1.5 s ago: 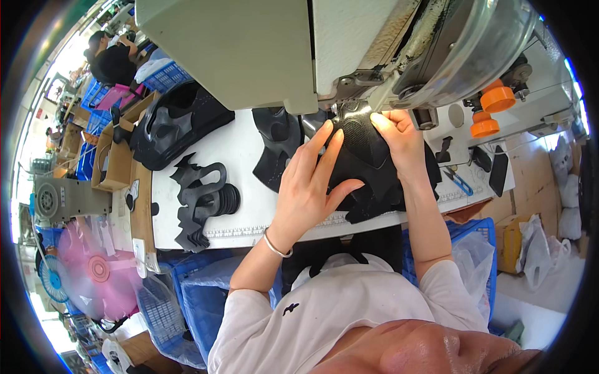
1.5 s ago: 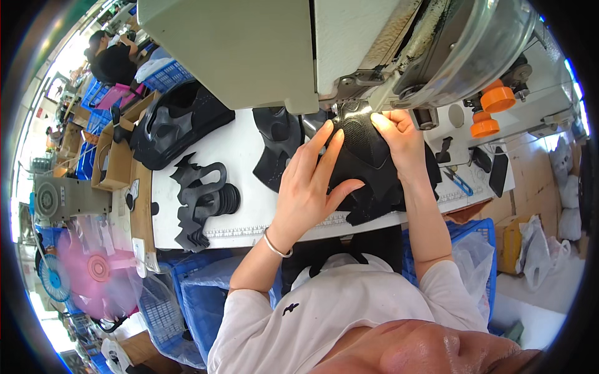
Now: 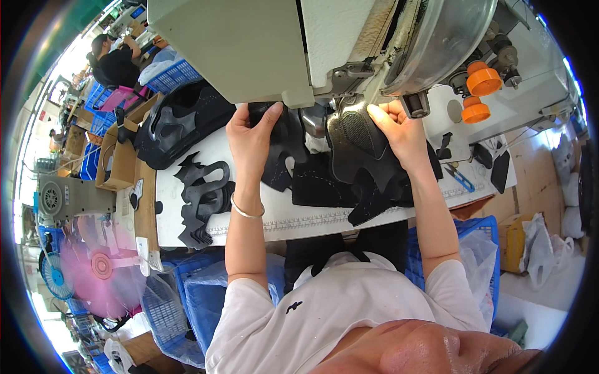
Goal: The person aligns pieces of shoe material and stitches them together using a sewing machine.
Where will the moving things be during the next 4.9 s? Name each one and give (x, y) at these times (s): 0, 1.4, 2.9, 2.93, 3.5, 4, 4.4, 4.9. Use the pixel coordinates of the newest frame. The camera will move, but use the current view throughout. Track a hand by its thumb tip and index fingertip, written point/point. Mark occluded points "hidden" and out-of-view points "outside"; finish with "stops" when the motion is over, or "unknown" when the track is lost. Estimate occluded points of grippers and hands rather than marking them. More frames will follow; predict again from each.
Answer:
black shoe upper with overlay: (342, 136) (369, 212) (354, 212) (354, 212) (362, 209) (225, 170) (194, 107) (185, 119)
left hand: (277, 103)/(272, 103) (336, 240)/(337, 223) (332, 225)/(335, 222) (330, 223)/(335, 222) (333, 220)/(340, 221) (169, 181)/(172, 169) (156, 143)/(153, 149) (168, 171)/(172, 162)
right hand: (369, 109)/(374, 119) (409, 223)/(400, 215) (377, 199)/(375, 203) (379, 198)/(377, 205) (390, 193)/(387, 198) (417, 199)/(408, 185) (459, 187)/(453, 176) (522, 167)/(523, 155)

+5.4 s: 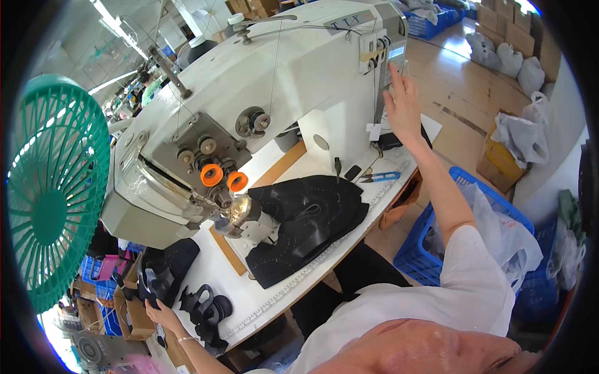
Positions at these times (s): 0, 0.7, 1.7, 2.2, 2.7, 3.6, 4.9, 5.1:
black mesh shoe upper: (309, 223) (309, 223) (325, 247) (270, 233) (278, 226) (290, 223) (276, 225) (276, 226)
black cut-out overlay piece: (199, 313) (199, 313) (193, 319) (281, 256) (287, 246) (296, 237) (277, 239) (276, 240)
left hand: (155, 302)/(145, 302) (183, 316)/(183, 295) (167, 310)/(163, 297) (249, 264)/(243, 253) (255, 249)/(250, 233) (253, 232)/(236, 222) (244, 233)/(228, 230) (241, 234)/(229, 232)
right hand: (388, 92)/(393, 66) (359, 167)/(345, 139) (340, 218)/(334, 206) (257, 202)/(262, 195) (260, 200)/(267, 192) (273, 185)/(268, 178) (279, 213)/(284, 214) (278, 214)/(285, 216)

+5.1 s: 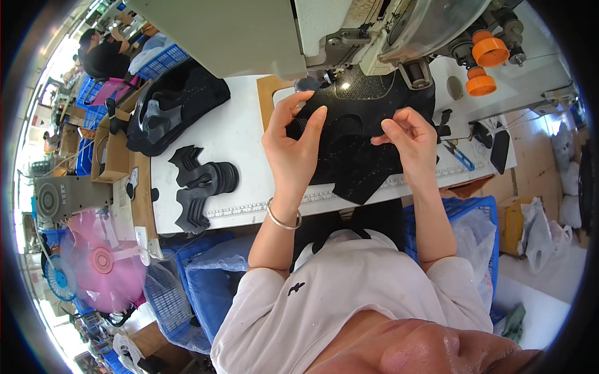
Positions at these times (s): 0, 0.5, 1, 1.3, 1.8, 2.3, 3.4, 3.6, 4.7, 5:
black mesh shoe upper: (360, 126) (357, 122) (375, 117) (348, 121) (372, 120) (359, 130) (369, 141) (370, 139) stops
black cut-out overlay piece: (351, 142) (352, 135) (381, 128) (332, 106) (385, 137) (349, 154) (354, 165) (354, 163) (361, 160) (361, 156)
left hand: (323, 111)/(307, 98) (326, 113)/(311, 101) (361, 131)/(365, 102) (380, 116)/(363, 97) (338, 125)/(347, 108) (304, 117)/(317, 105) (344, 144)/(357, 133) (345, 143)/(357, 132) (337, 136)/(349, 131) (335, 131)/(351, 127)
right hand: (384, 121)/(387, 127) (386, 118)/(399, 99) (390, 101)/(390, 87) (390, 99)/(390, 84) (398, 87)/(396, 72) (383, 118)/(386, 102) (385, 152)/(385, 141) (385, 150)/(385, 138) (385, 146)/(390, 145) (388, 141)/(389, 137)

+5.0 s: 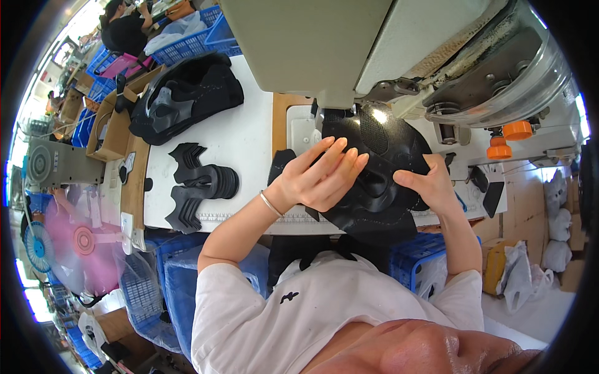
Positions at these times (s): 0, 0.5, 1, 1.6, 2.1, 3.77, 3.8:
black mesh shoe upper: (376, 168) (378, 164) (378, 159) (375, 151) (367, 139) (358, 138) (358, 137)
black cut-out overlay piece: (367, 187) (367, 180) (366, 176) (366, 153) (311, 131) hidden hidden
left hand: (347, 159)/(363, 158) (350, 146)/(361, 143) (346, 153)/(364, 136) (368, 181)/(356, 129) (343, 174)/(348, 153) (335, 135)/(338, 124) (336, 134)/(339, 123)
right hand: (395, 176)/(395, 172) (395, 163)/(395, 158) (390, 159)/(390, 155) (380, 155)/(382, 152) (360, 153)/(364, 161) (363, 132)/(359, 138) (364, 131)/(361, 137)

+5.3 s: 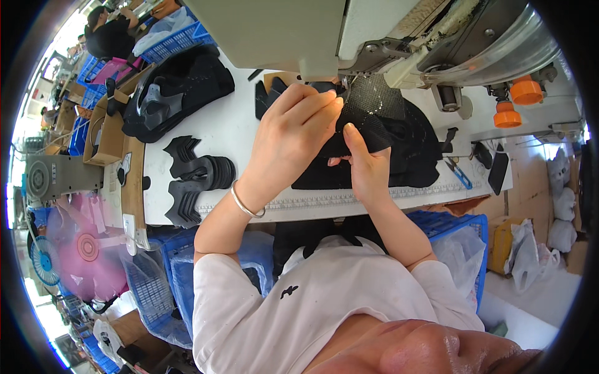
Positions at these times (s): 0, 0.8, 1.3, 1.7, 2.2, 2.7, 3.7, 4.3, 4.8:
black cut-out overlay piece: (279, 92) (278, 93) (279, 97) (280, 94) (271, 107) (269, 107) (316, 139) (319, 142) (326, 147)
left hand: (328, 122)/(335, 104) (329, 117)/(337, 100) (332, 118)/(342, 102) (332, 121)/(341, 104) (328, 127)/(338, 105) (333, 124)/(340, 103) (315, 119)/(326, 106) (316, 123)/(325, 108) (322, 116)/(329, 101)
right hand: (347, 127)/(338, 131) (376, 75)/(377, 64) (387, 66)/(381, 63) (355, 137)/(348, 127) (346, 122)/(339, 114) (345, 121)/(338, 117) (333, 127)/(329, 124) (330, 128)/(327, 123) (335, 130)/(334, 142)

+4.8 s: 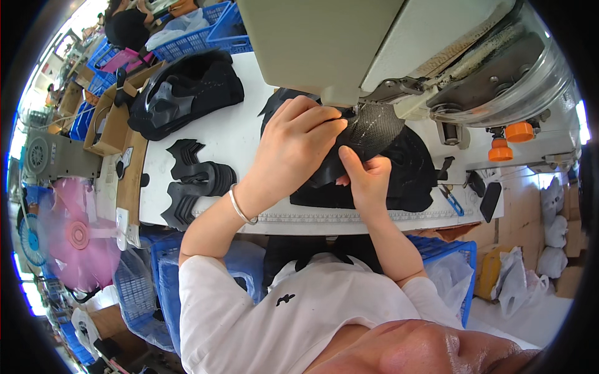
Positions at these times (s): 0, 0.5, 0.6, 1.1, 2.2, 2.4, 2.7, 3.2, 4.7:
black mesh shoe upper: (354, 136) (358, 141) (358, 142) (352, 150) (351, 148) (351, 150) (352, 153) (352, 150) (357, 150)
black cut-out overlay piece: (329, 166) (351, 171) (352, 172) (344, 174) (360, 175) (366, 180) (367, 182) (369, 176) (355, 169)
left hand: (330, 137)/(338, 123) (341, 133)/(348, 120) (342, 133)/(349, 120) (324, 137)/(343, 122) (329, 169)/(347, 152) (332, 172)/(350, 164) (335, 165)/(355, 169) (341, 165)/(354, 167) (314, 130)/(346, 126)
right hand: (340, 151)/(337, 162) (358, 141)/(357, 157) (360, 139)/(360, 154) (376, 126)/(383, 142) (397, 165)/(405, 169) (394, 165)/(403, 169) (390, 162)/(399, 168) (395, 160)/(395, 172) (386, 144)/(388, 157)

